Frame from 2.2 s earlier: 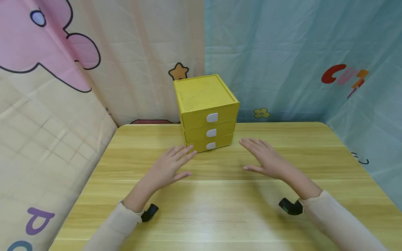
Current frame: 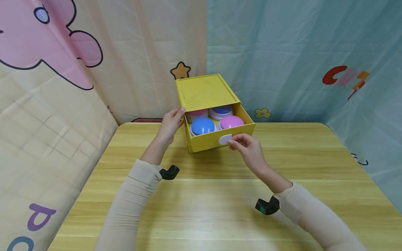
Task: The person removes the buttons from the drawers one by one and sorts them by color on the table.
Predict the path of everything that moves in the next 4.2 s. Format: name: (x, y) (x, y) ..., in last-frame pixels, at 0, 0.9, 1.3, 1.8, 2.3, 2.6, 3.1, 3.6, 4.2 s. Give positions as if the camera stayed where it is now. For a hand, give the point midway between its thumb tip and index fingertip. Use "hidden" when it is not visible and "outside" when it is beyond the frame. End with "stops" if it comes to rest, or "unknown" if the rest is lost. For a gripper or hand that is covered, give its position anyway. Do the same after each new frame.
yellow drawer with white handle: (219, 131) (224, 142) stops
pink button with white base: (231, 123) (231, 123) (231, 123) (231, 123) (231, 123) (238, 146) (237, 145) (246, 130) (285, 132)
right hand: (229, 142) (238, 166) (238, 168) (247, 151) (238, 138) (233, 144) (232, 146) (241, 128) (282, 131)

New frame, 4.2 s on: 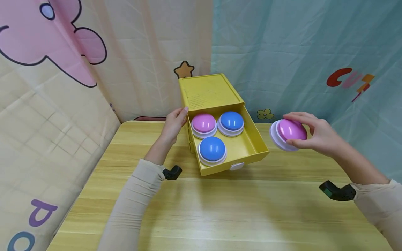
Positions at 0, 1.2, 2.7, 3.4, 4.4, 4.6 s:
pink button with white base: (289, 133) (286, 167) stops
right hand: (286, 132) (283, 163) (278, 126) (224, 134) (209, 150) (209, 149)

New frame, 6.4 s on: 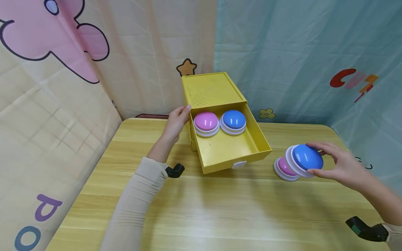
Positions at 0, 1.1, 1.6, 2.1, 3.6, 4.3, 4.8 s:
blue button with white base: (305, 160) (298, 205) stops
right hand: (307, 160) (299, 204) (297, 202) (294, 165) (232, 120) (231, 122) (235, 121)

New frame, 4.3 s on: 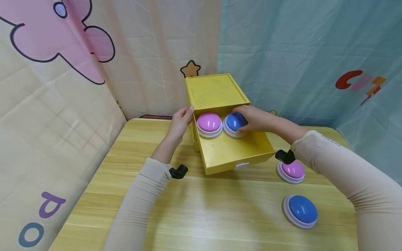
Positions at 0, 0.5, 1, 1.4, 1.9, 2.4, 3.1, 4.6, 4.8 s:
blue button with white base: (236, 123) (240, 123) (260, 124) (291, 137) (324, 168) (341, 197) (348, 212) (338, 208) (338, 208)
right hand: (234, 123) (238, 122) (259, 123) (291, 137) (325, 166) (341, 192) (349, 207) (312, 149) (296, 138)

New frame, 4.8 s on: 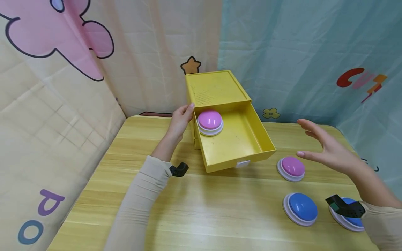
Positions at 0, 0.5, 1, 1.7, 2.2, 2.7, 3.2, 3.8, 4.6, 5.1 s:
pink button with white base: (210, 122) (210, 122) (210, 122) (210, 122) (210, 123) (211, 124) (219, 114) (261, 109) (318, 140) (331, 162)
right hand: (298, 137) (251, 121) (220, 122) (211, 120) (209, 121) (210, 122) (219, 111) (265, 107) (323, 138) (335, 159)

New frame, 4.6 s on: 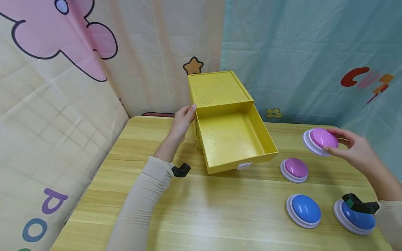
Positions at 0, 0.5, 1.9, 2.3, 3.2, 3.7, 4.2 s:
yellow drawer with white handle: (236, 142) (236, 142) (236, 142) (236, 142) (236, 141) (232, 131) hidden
pink button with white base: (322, 141) (335, 163) (329, 174) stops
right hand: (327, 139) (339, 160) (316, 159) (287, 169) (249, 167) (243, 150) unknown

